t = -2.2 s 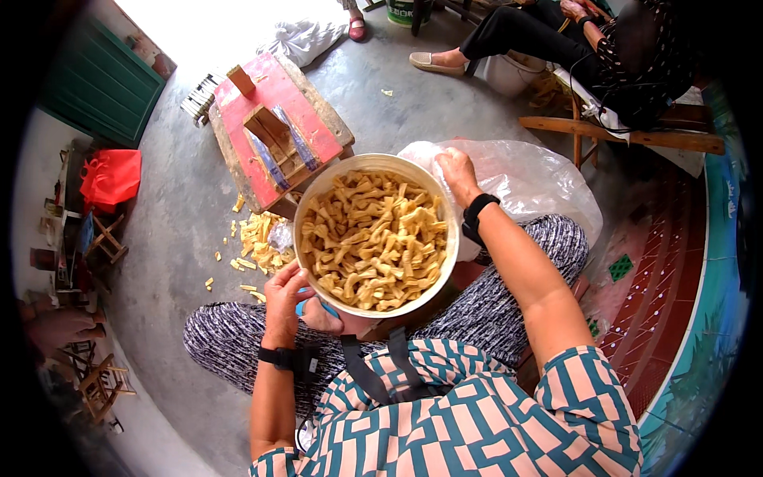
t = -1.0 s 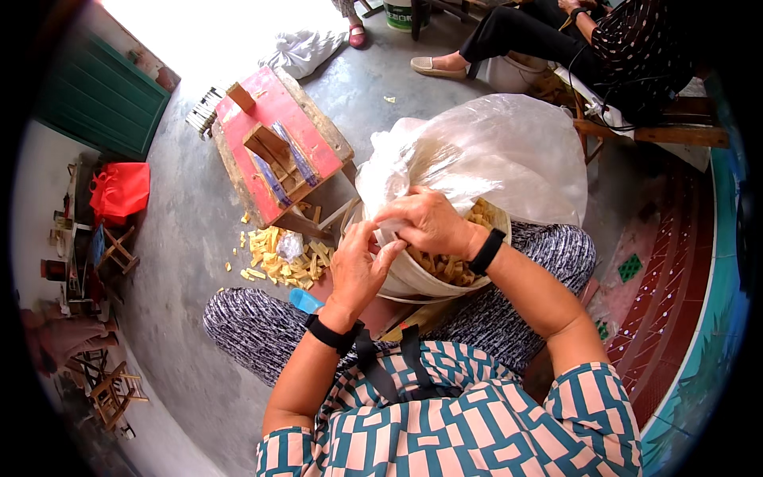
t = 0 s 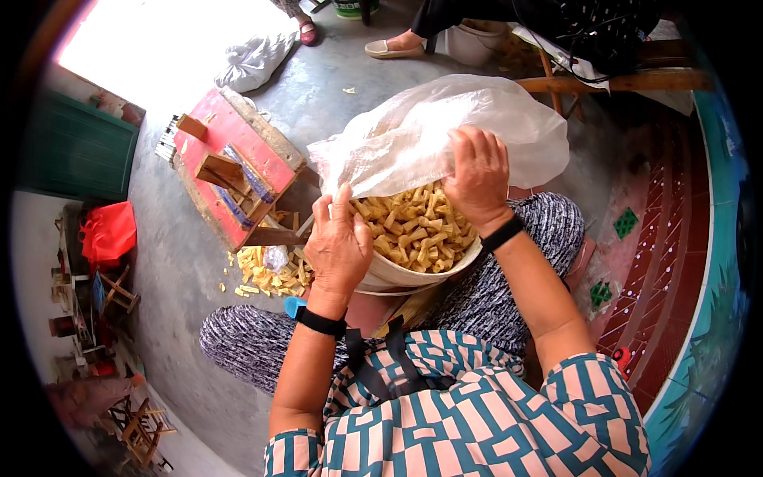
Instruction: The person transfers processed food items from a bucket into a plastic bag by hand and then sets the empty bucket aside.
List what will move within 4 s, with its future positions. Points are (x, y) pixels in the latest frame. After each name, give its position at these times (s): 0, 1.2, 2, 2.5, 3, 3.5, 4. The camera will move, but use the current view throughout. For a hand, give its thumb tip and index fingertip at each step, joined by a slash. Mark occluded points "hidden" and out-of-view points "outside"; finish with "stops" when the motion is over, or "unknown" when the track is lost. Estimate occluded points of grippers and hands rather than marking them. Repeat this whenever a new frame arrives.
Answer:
white plastic bucket: (411, 238) (405, 225) (402, 211) (408, 210) (404, 215) (423, 190) (427, 184)
translucent printed plastic bag: (435, 134) (448, 128) (460, 167) (479, 173) (496, 175) (488, 154) (478, 147)
left hand: (354, 219)/(346, 188) (343, 189)/(341, 161) (359, 179)/(351, 155) (395, 184)/(393, 162) (407, 189)/(404, 159) (352, 229)/(348, 219) (386, 230)/(389, 236)
right hand: (457, 161)/(456, 133) (481, 203)/(487, 194) (409, 292)/(413, 286) (424, 259)/(423, 249) (431, 196)/(427, 189) (414, 199)/(405, 193) (432, 191)/(427, 191)

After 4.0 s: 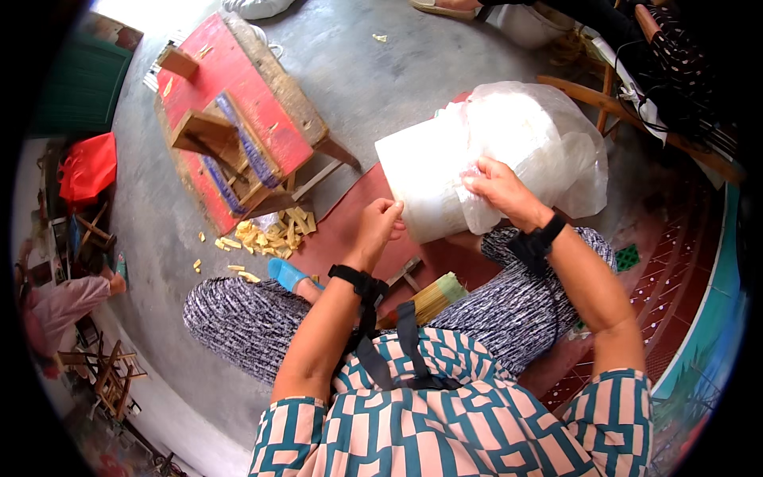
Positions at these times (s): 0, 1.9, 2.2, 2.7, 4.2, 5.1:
white plastic bucket: (459, 167) (521, 146) (521, 142) (518, 128) (560, 118) (575, 119)
translucent printed plastic bag: (531, 149) (568, 78) (556, 76) (555, 67) (491, 68) hidden
left hand: (400, 204)/(401, 209) (203, 283)/(198, 265) (208, 448)/(210, 448) unknown
right hand: (467, 182)/(460, 178) (577, 132)/(585, 110) (583, 130)/(587, 112) (577, 113)/(581, 96) (624, 110)/(622, 103) (635, 114)/(630, 104)

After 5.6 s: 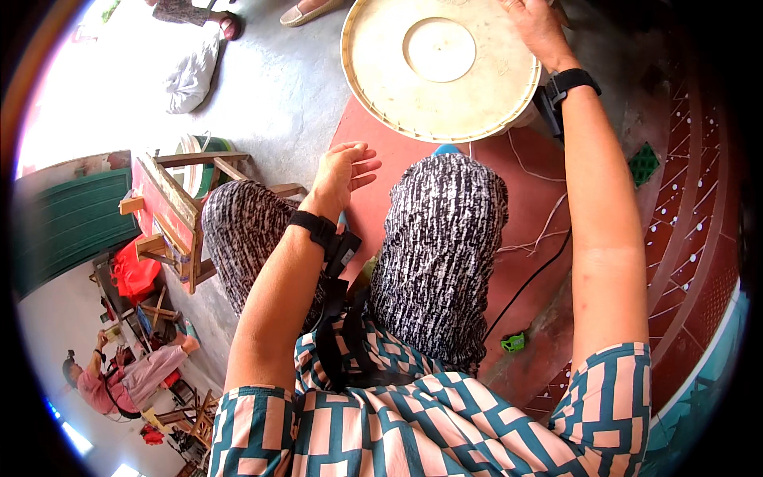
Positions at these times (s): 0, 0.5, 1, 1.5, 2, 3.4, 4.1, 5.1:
white plastic bucket: (441, 57) (458, 64) (465, 80) (455, 82) (408, 84) (368, 89) (370, 69) (374, 49)
translucent printed plastic bag: hidden (377, 42) (418, 50) (409, 60) (442, 14) (488, 95) (520, 77) (520, 77)
left hand: (361, 146)/(364, 146) (397, 142)/(396, 140) (422, 131)/(426, 130) (414, 146)/(421, 149) (379, 159)/(388, 162) (288, 96)/(300, 101) (298, 75)/(328, 72) (277, 61)/(315, 51)
right hand: outside (520, 3)/outside (529, 8)/(532, 9) (526, 22)/(531, 25) (477, 35)/(501, 47) (481, 50)/(491, 57) (452, 12)/(449, 23) outside/(464, 3)

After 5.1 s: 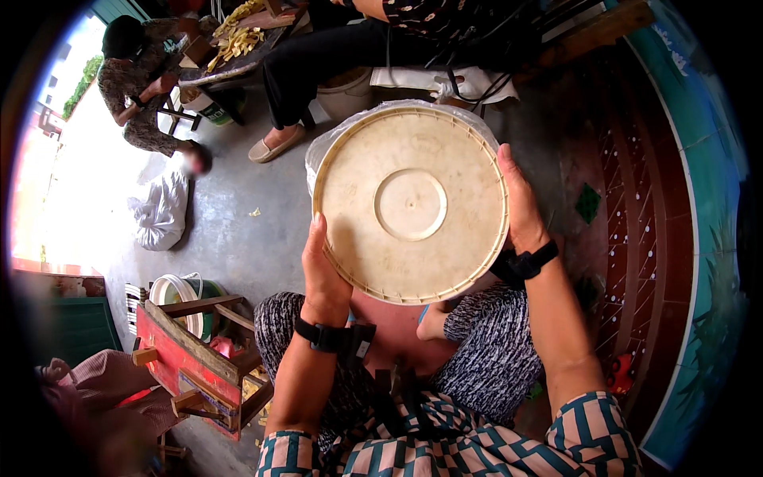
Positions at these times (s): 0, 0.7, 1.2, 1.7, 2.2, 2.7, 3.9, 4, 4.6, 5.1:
white plastic bucket: (410, 203) (407, 201) (402, 202) (394, 198) (384, 197) (411, 186) (436, 199) (440, 199) (444, 211) (438, 255)
left hand: (319, 216)/(341, 199) (322, 213)/(337, 195) (309, 211)/(328, 192) (301, 204)/(318, 188) (295, 201)/(312, 189) (310, 184)/(321, 180) (283, 166)/(305, 135) (238, 181)/(286, 130) (179, 213)/(210, 142) (154, 257)/(182, 178)
right hand: (506, 147)/(465, 148) (511, 158)/(518, 138) (486, 193)/(490, 188) (471, 203)/(485, 195) (446, 203)/(463, 182) (491, 178)/(493, 176) (532, 174)/(531, 115) (556, 191)/(549, 124) (621, 199)/(600, 102) (650, 242)/(643, 99)

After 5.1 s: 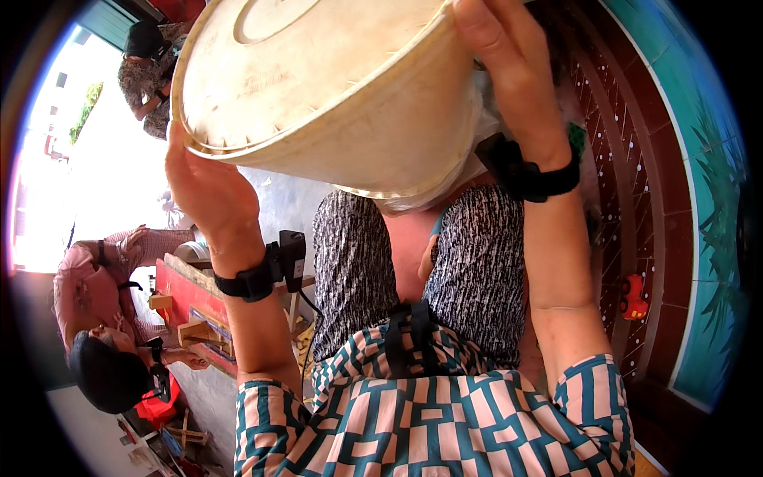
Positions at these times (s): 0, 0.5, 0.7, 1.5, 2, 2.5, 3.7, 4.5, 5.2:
white plastic bucket: (334, 86) (271, 113) (319, 119) (321, 155) (310, 174) (352, 115) (243, 158) (260, 185) (256, 186)
translucent printed plastic bag: (447, 185) (447, 185) (447, 185) (447, 185) (447, 185) (447, 185) (447, 185) (410, 168) (406, 171)
left hand: (170, 129)/(194, 93) (139, 225)/(154, 181) (177, 232)/(178, 205) (217, 254)/(212, 237) (222, 243)/(226, 224) (233, 233)/(244, 214) (237, 228)/(244, 214) (229, 228)/(246, 225) (328, 244)/(321, 249)
right hand: (449, 1)/outside (247, 102)/outside (209, 236)/(174, 103) (222, 282)/(180, 229) (477, 89)/(462, 78) (414, 85)/(415, 76) (398, 158)/(395, 129) (425, 200)/(425, 199) (409, 217)/(413, 192)

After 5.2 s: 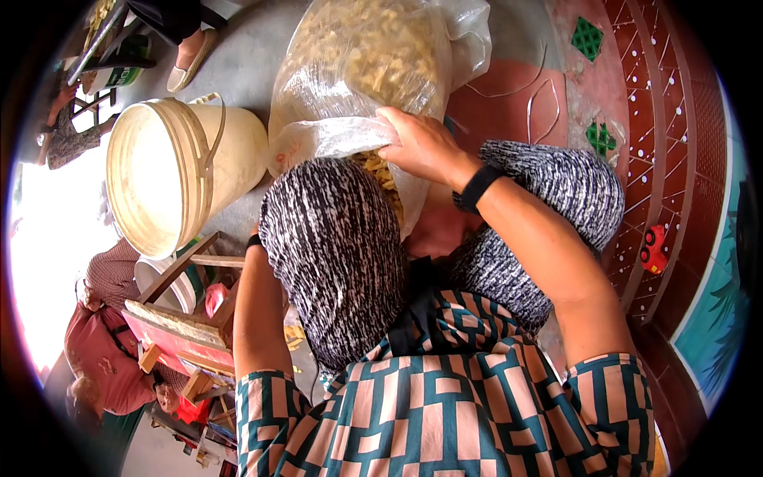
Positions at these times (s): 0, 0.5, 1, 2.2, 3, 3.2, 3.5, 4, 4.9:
translucent printed plastic bag: (370, 89) (375, 74) (402, 81) (628, 265) (572, 229) (574, 227) (591, 200) (632, 288) (624, 260)
left hand: (288, 191)/(282, 196) (312, 203)/(308, 209) (245, 144)/(251, 142) (652, 240)/(679, 180) (701, 273)/(666, 132) (698, 273)/(661, 136) (655, 214)/(646, 140) (580, 252)/(575, 93) (624, 330)/(652, 253)
right hand: (384, 150)/(383, 112) (417, 154)/(411, 161) (538, 36)/(534, 35) (672, 249)/(673, 238) (538, 252)/(532, 248) (540, 238)/(533, 232) (569, 219)/(561, 209) (665, 224)/(670, 207) (557, 237)/(601, 218)

